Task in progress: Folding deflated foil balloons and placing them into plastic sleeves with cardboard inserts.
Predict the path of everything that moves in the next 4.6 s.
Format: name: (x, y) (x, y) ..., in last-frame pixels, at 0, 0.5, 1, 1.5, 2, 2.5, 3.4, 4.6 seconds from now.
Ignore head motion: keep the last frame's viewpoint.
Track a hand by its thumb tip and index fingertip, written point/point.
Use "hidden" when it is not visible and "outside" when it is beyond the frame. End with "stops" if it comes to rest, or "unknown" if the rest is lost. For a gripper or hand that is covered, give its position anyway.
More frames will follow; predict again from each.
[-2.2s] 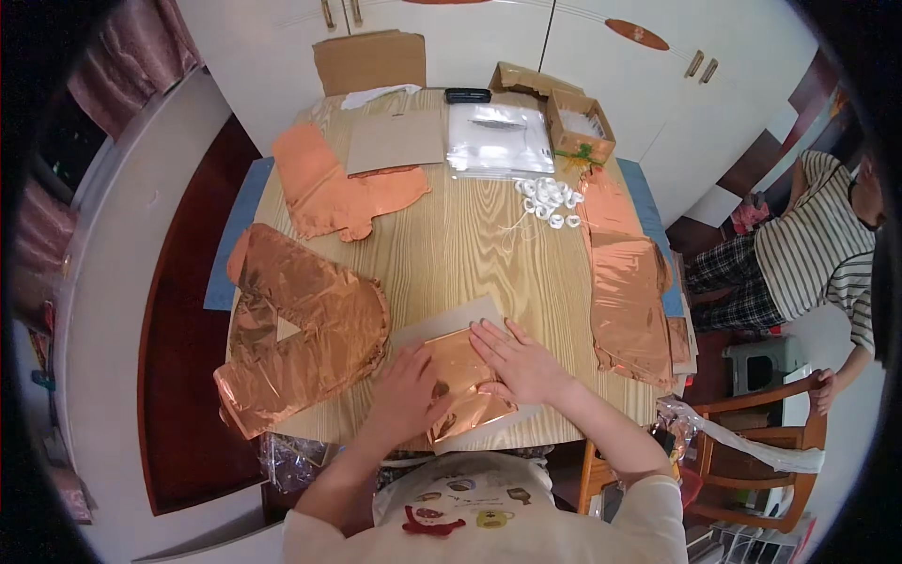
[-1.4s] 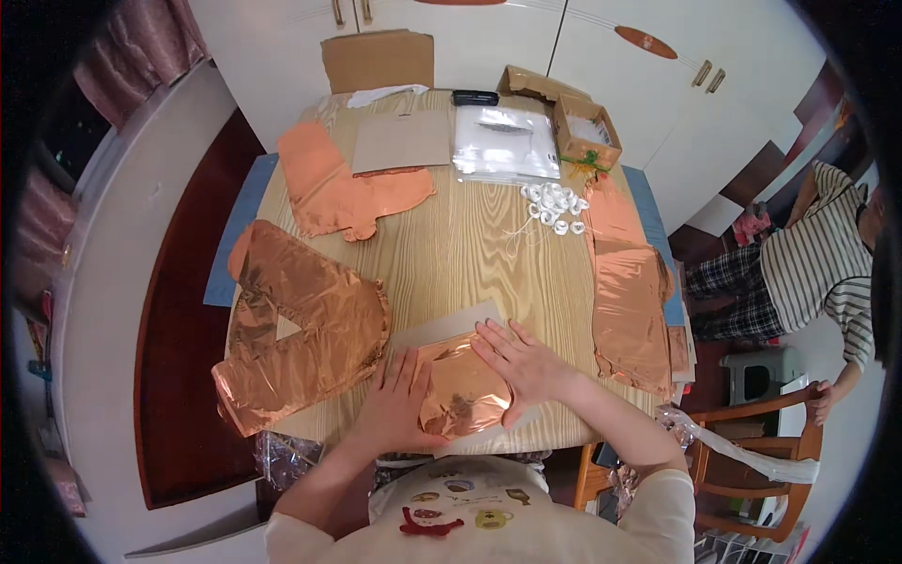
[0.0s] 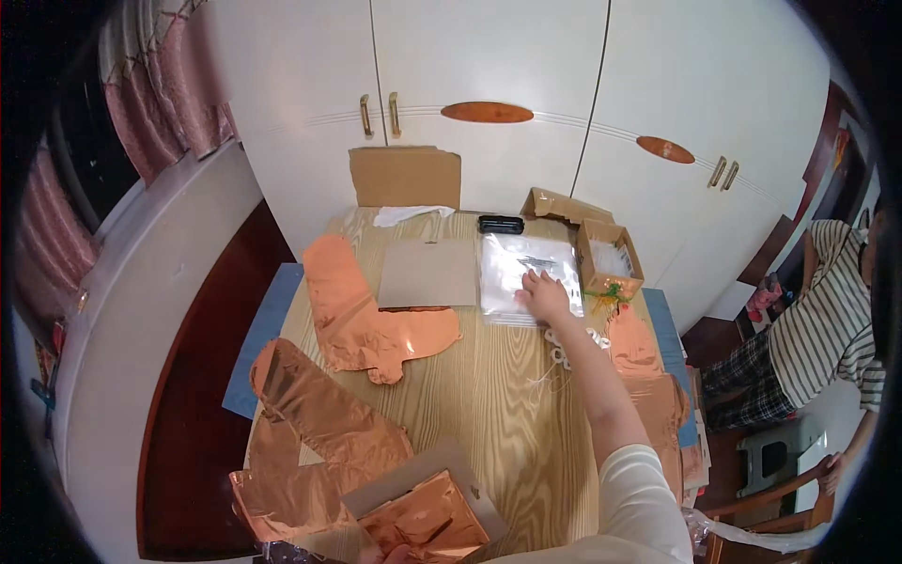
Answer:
folded copper foil balloon with cardboard backing: (424, 519) (421, 522) (436, 550) (444, 547) (454, 542) (449, 539) (438, 539) (449, 536)
clear plastic sleeve with printed warning: (528, 272) (511, 252) (519, 452) (519, 472) (520, 480) (517, 479) (505, 492) (503, 482)
left hand: (409, 549)/(409, 540) (405, 547)/(397, 532) outside (426, 563)/(436, 559) (437, 558)/outside (430, 557)/outside (420, 555)/outside (444, 557)/outside
right hand: (519, 293)/(526, 280) (522, 270)/(526, 271) (494, 477)/(510, 476) (487, 495)/(491, 486) (495, 501)/(493, 493) (503, 512)/(506, 504) (532, 543)/(534, 540) (489, 531)/(491, 531)

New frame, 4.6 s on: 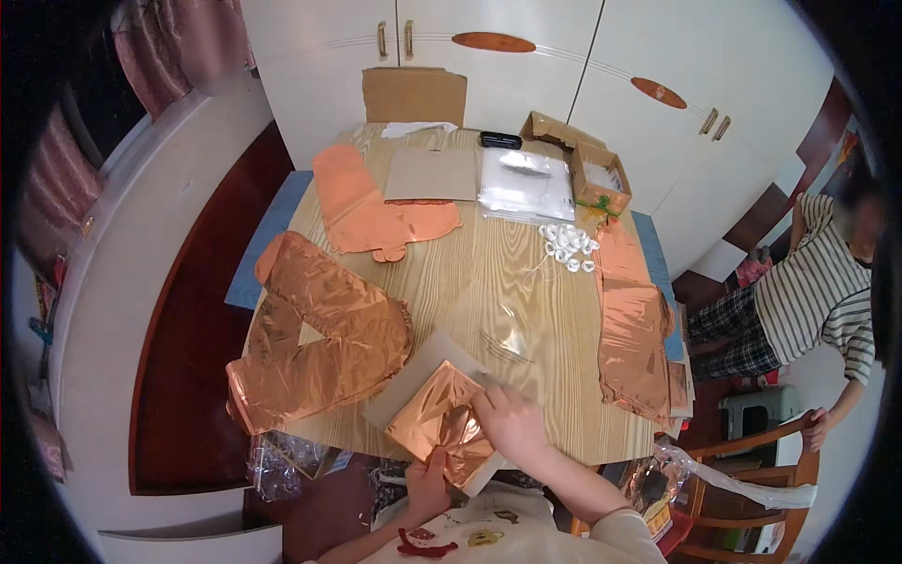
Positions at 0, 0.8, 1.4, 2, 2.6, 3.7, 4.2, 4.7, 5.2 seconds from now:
folded copper foil balloon with cardboard backing: (444, 420) (445, 436) (448, 441) (449, 442) (468, 463) (475, 453) (475, 443) (471, 440) (472, 434)
clear plastic sleeve with printed warning: (500, 345) (480, 369) (480, 375) (488, 389) (491, 413) (486, 413) (480, 424) stops
left hand: (437, 446)/(449, 462) (431, 459)/(444, 467) (434, 463)/(441, 477) (435, 465)/(443, 479) (443, 488)/(452, 489) (464, 489)/(470, 489) (455, 482)/(467, 485) (454, 489)/(463, 488) (463, 483)/(469, 483)
right hand: (485, 408)/(488, 407) (470, 469)/(493, 428) (494, 468)/(509, 439) (473, 478)/(476, 468) (480, 498)/(484, 487) (476, 494)/(474, 485) (481, 489)/(472, 488) (474, 500)/(464, 495) (474, 487)/(465, 485)

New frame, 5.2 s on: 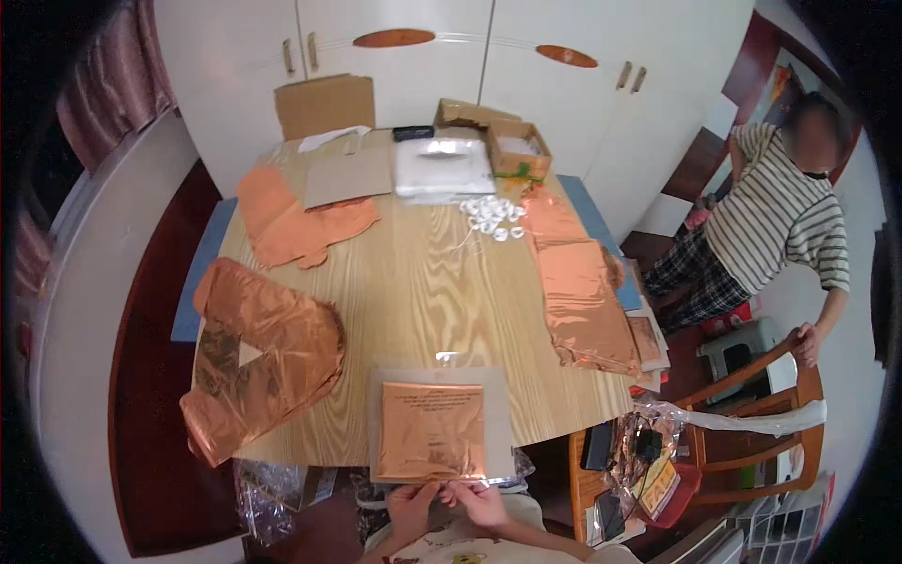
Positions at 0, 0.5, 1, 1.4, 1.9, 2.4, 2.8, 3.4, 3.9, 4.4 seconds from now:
folded copper foil balloon with cardboard backing: (433, 429) (431, 423) (431, 421) (435, 419) (430, 429) (426, 435) (425, 442) (413, 459) (411, 470) (412, 483)
clear plastic sleeve with printed warning: (435, 417) (436, 414) (435, 414) (440, 412) (436, 425) (435, 429) (433, 435) (423, 451) (422, 457) (426, 468)
left hand: (434, 482)/(441, 481) (433, 474)/(434, 476) (435, 478)/(437, 474) (437, 480)/(438, 477) (404, 477)/(406, 469) (397, 475)/(398, 473) (391, 477)/(392, 476) (369, 486)/(369, 484) (369, 491)/(368, 485) (371, 496)/(369, 488)
right hand: (450, 485)/(440, 485) (448, 526)/(443, 517) (455, 476)/(448, 463) (446, 475)/(442, 457) (474, 377)/(474, 366) (484, 393)/(478, 394) (484, 406)/(483, 409) (479, 433)/(480, 428) (478, 438)/(478, 431) (478, 445)/(470, 447)

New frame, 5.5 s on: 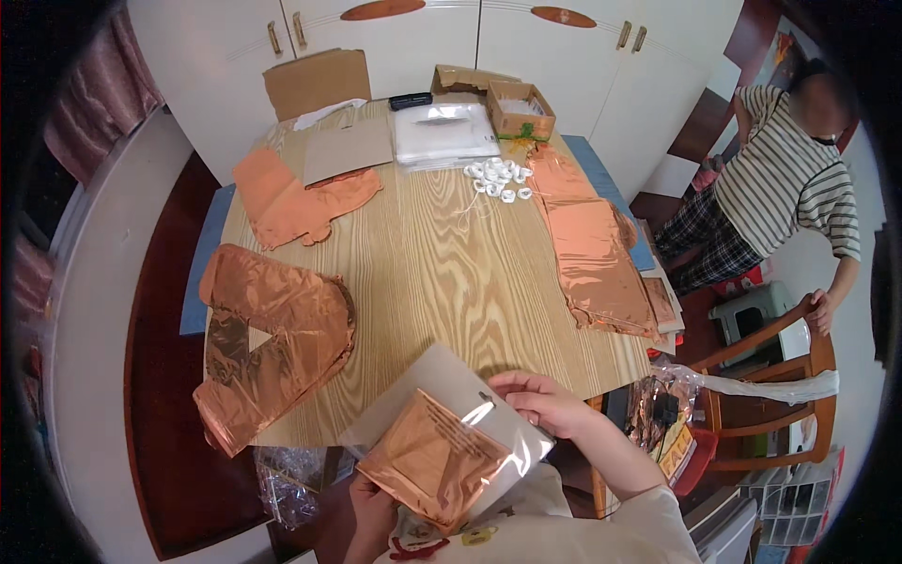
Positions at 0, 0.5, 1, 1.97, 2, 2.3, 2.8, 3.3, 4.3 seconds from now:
folded copper foil balloon with cardboard backing: (434, 454) (451, 412) (456, 404) (453, 380) (452, 380) (454, 372) (456, 354) (455, 364) (439, 385)
clear plastic sleeve with printed warning: (448, 437) (453, 398) (458, 394) (453, 375) (453, 376) (453, 368) (456, 351) (461, 361) (447, 381)
small white ribbon coil: hidden hidden hidden hidden hidden hidden hidden (496, 191) (496, 273)
left hand: (397, 475)/(392, 457) (428, 460)/(430, 449) (426, 453)/(438, 457) (440, 448)/(445, 440) (440, 453)/(440, 440) (428, 426)/(428, 398) (411, 400)/(419, 374) (378, 401)/(389, 375) (368, 416)/(378, 397)
right hand: (507, 398)/(490, 383) (482, 462)/(475, 421) (504, 461)/(489, 411) (488, 441)/(477, 405) (487, 440)/(475, 408) (490, 428)/(478, 409) (504, 404)/(484, 385) (503, 194)/(499, 188) (501, 270)/(502, 269)

